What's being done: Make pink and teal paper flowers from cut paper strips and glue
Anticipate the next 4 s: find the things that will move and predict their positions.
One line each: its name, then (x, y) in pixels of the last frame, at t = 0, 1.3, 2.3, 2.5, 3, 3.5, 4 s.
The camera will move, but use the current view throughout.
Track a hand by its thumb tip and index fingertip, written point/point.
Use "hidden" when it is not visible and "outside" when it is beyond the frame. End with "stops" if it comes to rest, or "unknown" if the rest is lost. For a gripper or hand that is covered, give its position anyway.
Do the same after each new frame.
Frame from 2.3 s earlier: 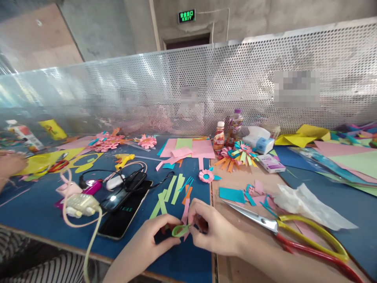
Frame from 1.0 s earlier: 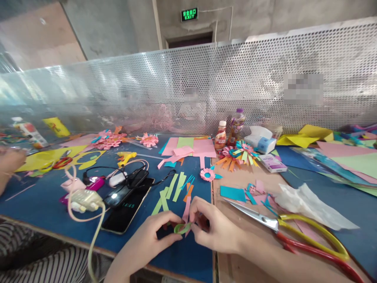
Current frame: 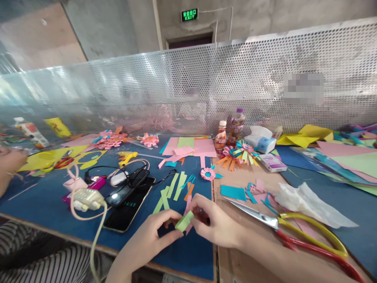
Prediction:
looped light green paper strip: (184, 222) (181, 218) (181, 220) (181, 217) (180, 212) (179, 215) (182, 217)
left hand: (182, 231)/(184, 225) (182, 228)/(183, 219) (183, 231)/(182, 224) (179, 226)/(182, 215) (173, 213)/(181, 206) (173, 213)/(182, 211) (180, 229)/(180, 205)
right hand: (193, 225)/(191, 219) (190, 215)/(190, 219) (190, 218)/(190, 219) (192, 214)/(189, 215) (200, 215)/(189, 202) (194, 216)/(188, 213) (196, 215)/(196, 219)

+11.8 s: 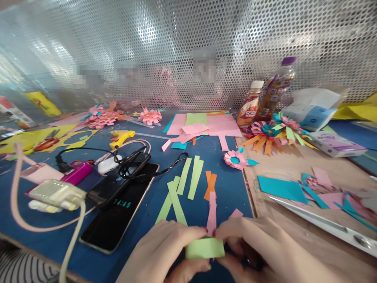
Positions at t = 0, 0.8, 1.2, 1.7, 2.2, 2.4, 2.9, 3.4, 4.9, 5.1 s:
looped light green paper strip: (205, 248) (209, 264) (203, 246) (209, 222) (217, 163) (208, 165) stops
yellow hot glue gun: (121, 138) (121, 138) (121, 138) (121, 138) (121, 138) (121, 138) (121, 138) (121, 138) (121, 138) (127, 129)
right hand: (231, 249)/(218, 246) (228, 268)/(214, 250) (226, 245)/(216, 244) (232, 232)/(217, 214) (228, 162)/(225, 147) (216, 162)/(211, 152) (202, 138)/(192, 139) (202, 141)/(192, 141) (226, 165)/(227, 166) (233, 166)/(231, 169)

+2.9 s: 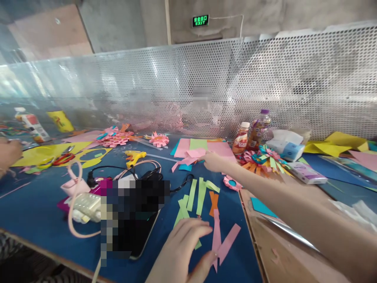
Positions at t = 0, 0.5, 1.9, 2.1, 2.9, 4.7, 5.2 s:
yellow hot glue gun: (135, 157) (135, 157) (135, 157) (142, 150) (172, 122) (237, 148) (237, 148)
left hand: (207, 249)/(215, 234) (208, 250)/(216, 236) (159, 157)/(154, 161) unknown
right hand: (207, 162)/(198, 163) (207, 165)/(198, 164) (228, 185)/(229, 187) (233, 186)/(232, 189) (219, 155)/(212, 159) (239, 150)/(235, 152) (236, 152)/(235, 152)

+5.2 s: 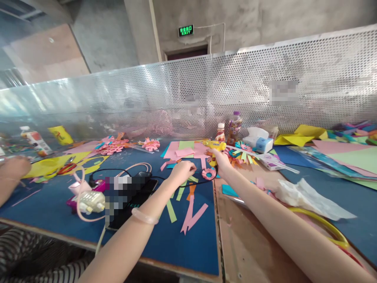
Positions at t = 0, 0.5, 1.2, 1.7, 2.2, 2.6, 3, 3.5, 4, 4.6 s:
yellow hot glue gun: (217, 147) (214, 148) (212, 148) (210, 149) (208, 150) (209, 151) (207, 153) (207, 153) (206, 153) (209, 150)
narrow teal paper strip: hidden hidden hidden hidden hidden (189, 160) (190, 160) (192, 162) (192, 163) (195, 165)
left hand: (194, 170)/(196, 171) (193, 171)/(195, 172) (191, 172)/(191, 176) (193, 172)/(194, 172) (195, 172)/(194, 173) (193, 163)/(192, 164) (194, 162)/(194, 163) (196, 164)/(195, 164) stops
right hand: (209, 150)/(209, 150) (205, 151)/(206, 150) (204, 152)/(204, 151) (203, 154)/(204, 153) (201, 154)/(200, 155) (201, 157)/(202, 156) (196, 159)/(200, 157) unknown

